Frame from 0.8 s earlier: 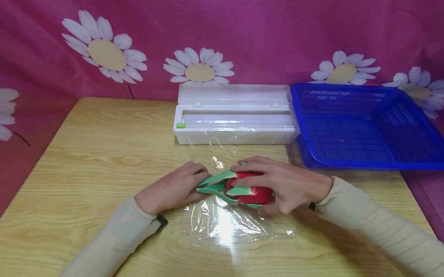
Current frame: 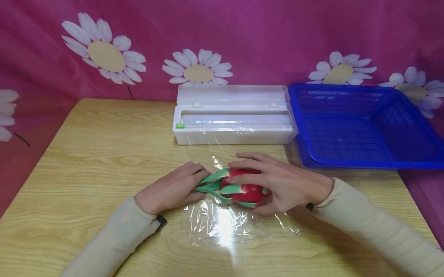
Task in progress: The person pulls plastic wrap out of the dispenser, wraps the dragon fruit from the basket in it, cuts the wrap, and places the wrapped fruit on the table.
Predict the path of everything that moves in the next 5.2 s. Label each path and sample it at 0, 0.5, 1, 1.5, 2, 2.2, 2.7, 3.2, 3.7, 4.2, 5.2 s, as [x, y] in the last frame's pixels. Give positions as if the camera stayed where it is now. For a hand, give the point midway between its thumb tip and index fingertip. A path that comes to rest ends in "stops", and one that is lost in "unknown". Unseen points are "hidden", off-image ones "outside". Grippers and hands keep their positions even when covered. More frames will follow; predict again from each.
clear plastic wrap sheet: [237, 198] [237, 198] [237, 198] [237, 198] [237, 198] [237, 198] [239, 195] [239, 193] [239, 190] [240, 182] [242, 174]
left hand: [213, 185] [213, 185] [214, 193] [212, 221] [206, 238] [205, 241] [200, 237] [198, 235] [198, 232] [202, 218] [205, 191]
right hand: [243, 195] [251, 187] [262, 201] [270, 220] [276, 236] [279, 237] [285, 228] [288, 221] [292, 220] [300, 206] [294, 189]

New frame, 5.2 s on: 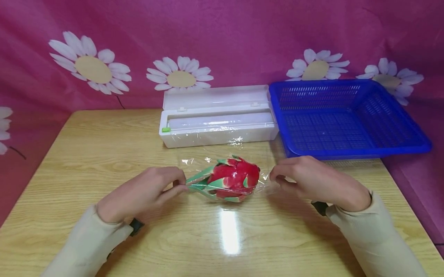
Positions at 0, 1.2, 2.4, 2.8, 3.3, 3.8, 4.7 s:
red and green dragon fruit: [228, 179] [228, 179] [225, 178] [225, 178] [224, 174] [222, 172] [223, 169]
clear plastic wrap sheet: [226, 171] [225, 169] [224, 168] [223, 168] [223, 166] [222, 164] [222, 161]
left hand: [190, 189] [205, 175] [212, 174] [212, 174] [211, 168] [210, 175] [205, 170]
right hand: [275, 182] [258, 165] [252, 166] [252, 174] [247, 178] [243, 171] [243, 168]

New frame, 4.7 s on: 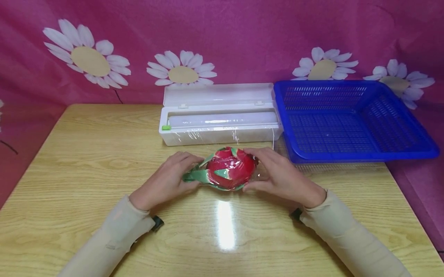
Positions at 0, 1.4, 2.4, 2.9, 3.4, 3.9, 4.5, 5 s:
left hand: [206, 170] [204, 171] [199, 170] [198, 172] [198, 175] [203, 175] [205, 176] [205, 181]
right hand: [245, 169] [247, 166] [250, 158] [251, 161] [253, 164] [254, 164] [255, 166] [255, 171]

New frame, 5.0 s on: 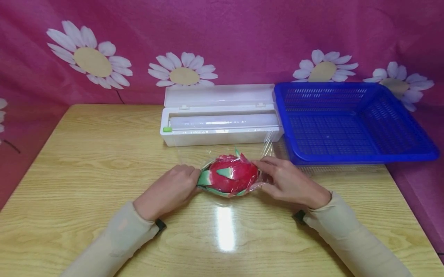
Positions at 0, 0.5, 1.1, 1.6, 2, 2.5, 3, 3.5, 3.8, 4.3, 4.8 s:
red and green dragon fruit: [227, 175] [228, 179] [229, 184] [229, 187] [230, 189] [230, 183] [230, 180] [229, 180] [228, 179] [227, 176] [227, 175]
left hand: [205, 181] [204, 183] [204, 188] [204, 190] [202, 190] [203, 185] stops
right hand: [255, 172] [255, 177] [256, 183] [258, 184] [258, 185] [257, 182] [257, 174] [263, 178] [256, 172] [249, 180] [243, 177]

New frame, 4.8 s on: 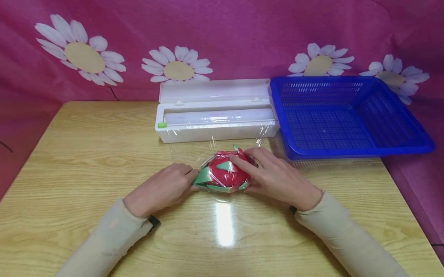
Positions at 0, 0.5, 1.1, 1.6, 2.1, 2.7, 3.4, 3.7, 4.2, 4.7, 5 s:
red and green dragon fruit: [223, 172] [222, 168] [219, 164] [221, 161] [219, 161] [219, 162] [218, 162] [220, 162] [219, 161] [222, 157] [222, 157]
clear plastic wrap sheet: [221, 158] [220, 157] [218, 155] [218, 153] [218, 153] [217, 153] [218, 154] [218, 154] [219, 153] [221, 150] [221, 149]
left hand: [202, 182] [203, 179] [201, 172] [201, 169] [199, 169] [191, 164] [193, 167] [193, 163] [198, 165] [224, 165] [232, 161]
right hand: [239, 173] [240, 169] [238, 164] [240, 159] [239, 160] [237, 160] [237, 162] [238, 161] [239, 158] [241, 153] [241, 152]

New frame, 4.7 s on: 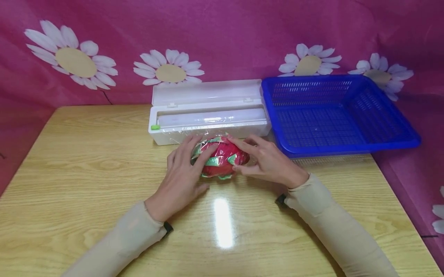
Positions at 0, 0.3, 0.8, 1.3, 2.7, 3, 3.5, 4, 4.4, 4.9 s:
red and green dragon fruit: [215, 158] [216, 157] [216, 160] [216, 161] [217, 167] [219, 171] [220, 176] [221, 182] [222, 186] [221, 192]
clear plastic wrap sheet: [214, 151] [214, 150] [214, 151] [215, 151] [214, 153] [215, 153] [215, 155] [215, 157] [215, 158] [216, 161]
left hand: [217, 165] [225, 161] [221, 157] [219, 157] [219, 164] [220, 167] [221, 173] [222, 179] [223, 183] [225, 188]
right hand: [234, 153] [234, 152] [231, 157] [230, 159] [229, 164] [229, 168] [231, 174] [232, 180] [233, 183] [234, 187]

